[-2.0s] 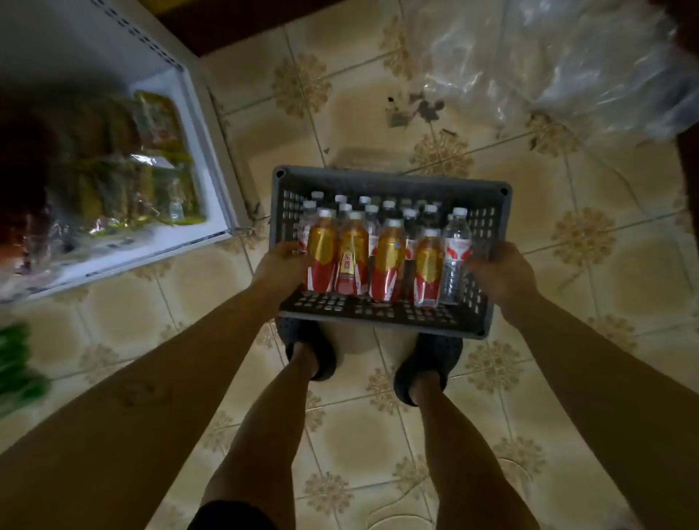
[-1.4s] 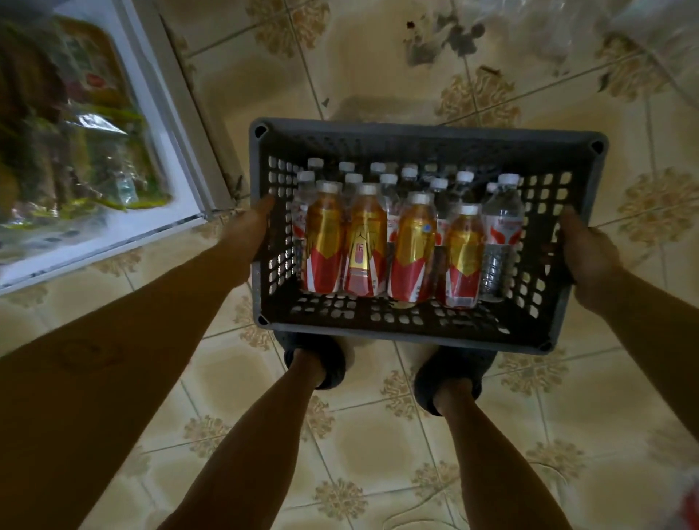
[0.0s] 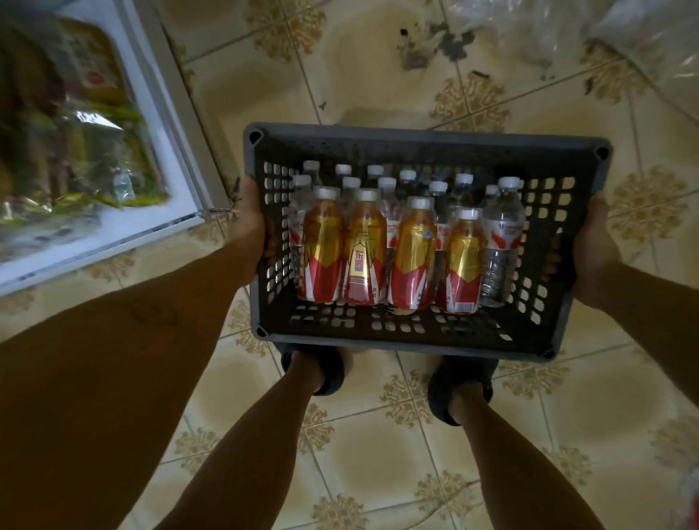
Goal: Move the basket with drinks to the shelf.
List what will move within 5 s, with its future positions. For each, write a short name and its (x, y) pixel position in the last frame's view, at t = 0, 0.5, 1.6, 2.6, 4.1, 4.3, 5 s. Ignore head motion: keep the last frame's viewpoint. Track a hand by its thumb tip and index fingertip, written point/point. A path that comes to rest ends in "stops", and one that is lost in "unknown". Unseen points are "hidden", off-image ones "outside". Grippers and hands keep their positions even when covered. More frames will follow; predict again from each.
dark gray plastic basket: (418, 242) (438, 285) hidden hidden hidden hidden outside
red drink bottle with gold label: (413, 255) (437, 307) hidden hidden hidden hidden hidden
red drink bottle with gold label: (364, 248) (363, 297) hidden hidden outside hidden outside
red drink bottle with gold label: (321, 246) (302, 295) hidden hidden outside outside outside
left hand: (251, 178)/(272, 228) (201, 193)/(229, 265) unknown
right hand: (597, 193)/(561, 243) outside/(648, 278) unknown

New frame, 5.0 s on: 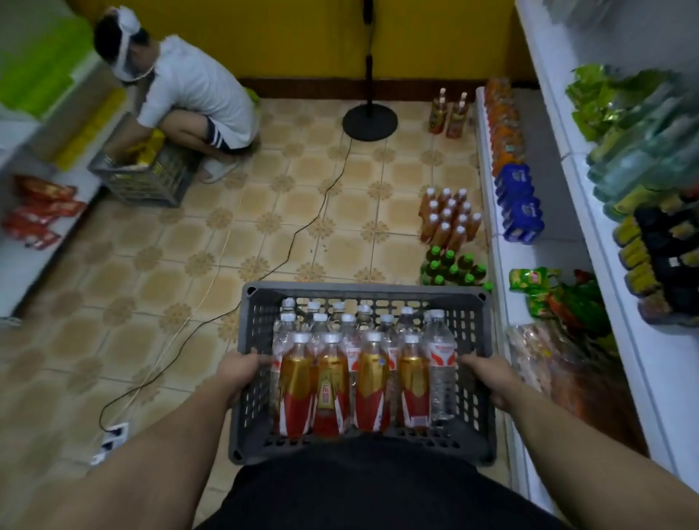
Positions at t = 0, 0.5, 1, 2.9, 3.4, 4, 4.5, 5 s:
dark gray plastic basket: (365, 374) (381, 284) (356, 198) (386, 71) (387, 53) (431, 44) (452, 60) (449, 100)
red drink bottle with gold label: (371, 384) (386, 293) (357, 202) (380, 74) (387, 55) (432, 47) (451, 61) (449, 101)
red drink bottle with gold label: (331, 386) (350, 290) (329, 200) (367, 70) (373, 50) (417, 40) (438, 55) (438, 95)
red drink bottle with gold label: (297, 387) (322, 286) (307, 197) (358, 65) (363, 44) (406, 32) (428, 48) (430, 89)
left hand: (278, 357)/(269, 362) (311, 256)/(301, 259) (297, 178)/(290, 188) (364, 59)/(362, 58) (367, 39)/(360, 48) (403, 28)/(398, 29) (430, 42)/(418, 53) (426, 87)/(423, 88)
right hand: (454, 361)/(457, 364) (456, 289)/(458, 299) (425, 198)/(426, 202) (413, 85)/(415, 86) (425, 53)/(425, 61) (473, 54)/(472, 59) (490, 68)/(489, 71) (480, 109)/(480, 113)

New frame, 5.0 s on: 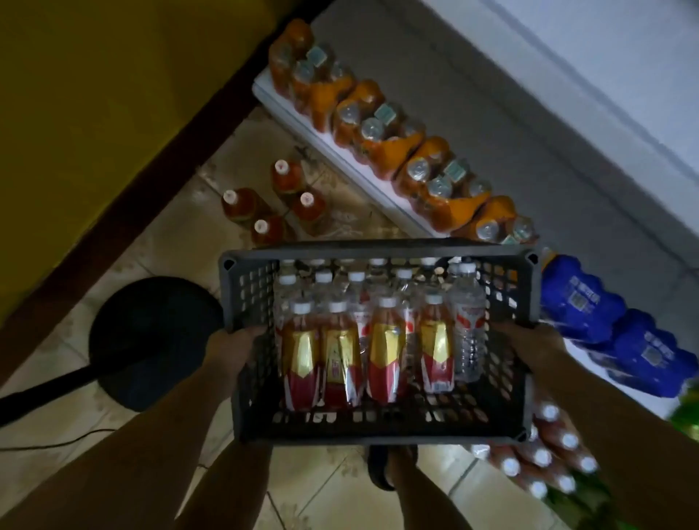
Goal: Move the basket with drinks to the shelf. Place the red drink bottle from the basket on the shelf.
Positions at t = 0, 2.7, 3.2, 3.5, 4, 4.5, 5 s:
dark gray plastic basket: (380, 342) (367, 334) (359, 355) (368, 336) (376, 333) (380, 326) (377, 325)
red drink bottle with gold label: (386, 351) (374, 345) (364, 363) (369, 349) (378, 347) (380, 340) (375, 339)
red drink bottle with gold label: (340, 355) (336, 344) (328, 362) (336, 349) (346, 347) (347, 336) (345, 331)
red drink bottle with gold label: (301, 357) (303, 343) (297, 361) (306, 348) (315, 345) (319, 332) (318, 328)
left hand: (262, 330)/(261, 339) (274, 313)/(269, 321) (266, 331)/(261, 341) (279, 315)/(272, 321) (285, 312)/(283, 324) (295, 299)/(291, 303) (337, 338)/(318, 308)

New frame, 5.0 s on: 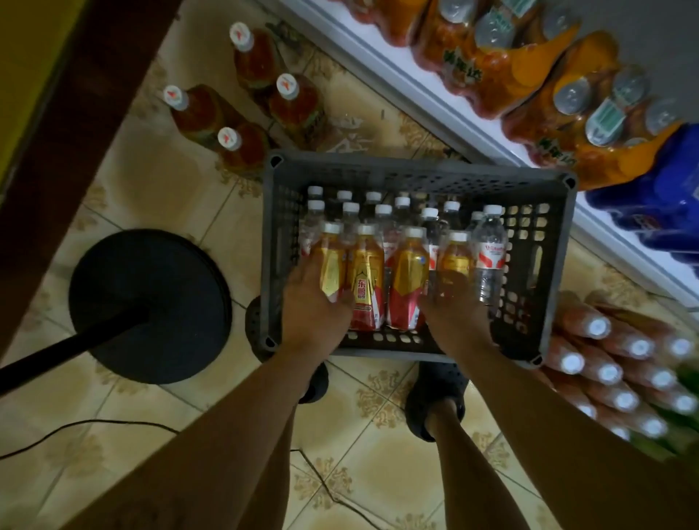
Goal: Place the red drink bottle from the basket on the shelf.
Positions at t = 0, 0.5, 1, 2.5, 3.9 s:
left hand: (355, 284)/(324, 245) (383, 285)/(377, 263) (406, 291)/(410, 280) unknown
right hand: (416, 293)/(426, 281) (406, 298)/(411, 291) (390, 287)/(431, 275) unknown

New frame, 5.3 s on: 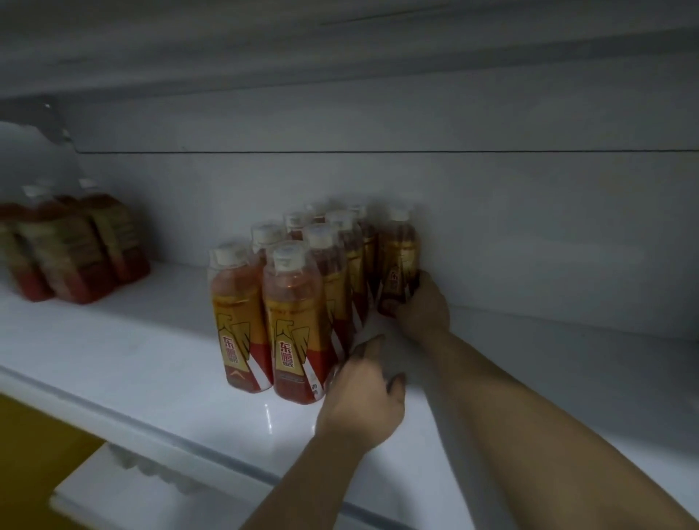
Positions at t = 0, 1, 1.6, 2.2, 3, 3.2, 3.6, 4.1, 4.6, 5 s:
red drink bottle with gold label: hidden hidden hidden outside outside outside outside outside (276, 416) (406, 343)
left hand: (401, 368)/(382, 324) outside outside outside outside outside outside outside (322, 492)/(258, 372) (410, 397)/(368, 347)
right hand: (384, 304)/(406, 280) outside outside outside outside outside outside outside (265, 501)/(303, 409) (391, 388)/(419, 352)

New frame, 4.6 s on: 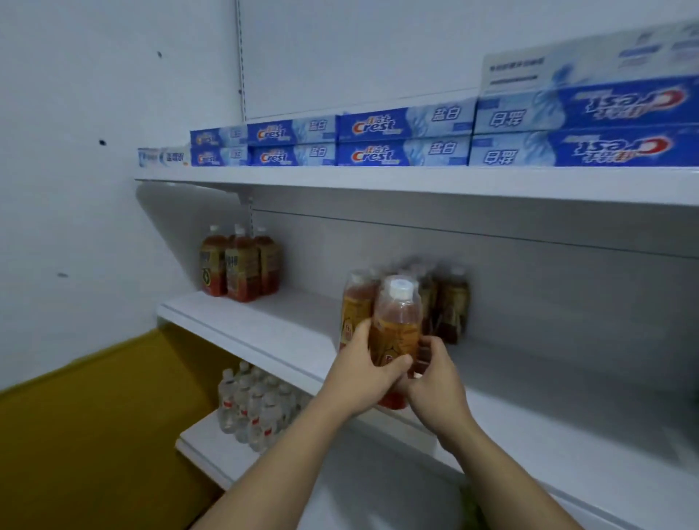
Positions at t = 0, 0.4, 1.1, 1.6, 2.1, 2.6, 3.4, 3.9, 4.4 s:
red drink bottle with gold label: (395, 341) (455, 339) (450, 312) stops
left hand: (417, 360)/(389, 323) (454, 364)/(433, 340) (438, 365)/(422, 336) (434, 367)/(423, 345) (356, 437)/(354, 417) outside outside outside outside
right hand: (387, 375)/(405, 343) (444, 364)/(463, 348) (440, 334)/(460, 319) (442, 339)/(466, 328) (367, 423)/(366, 416) outside outside outside outside

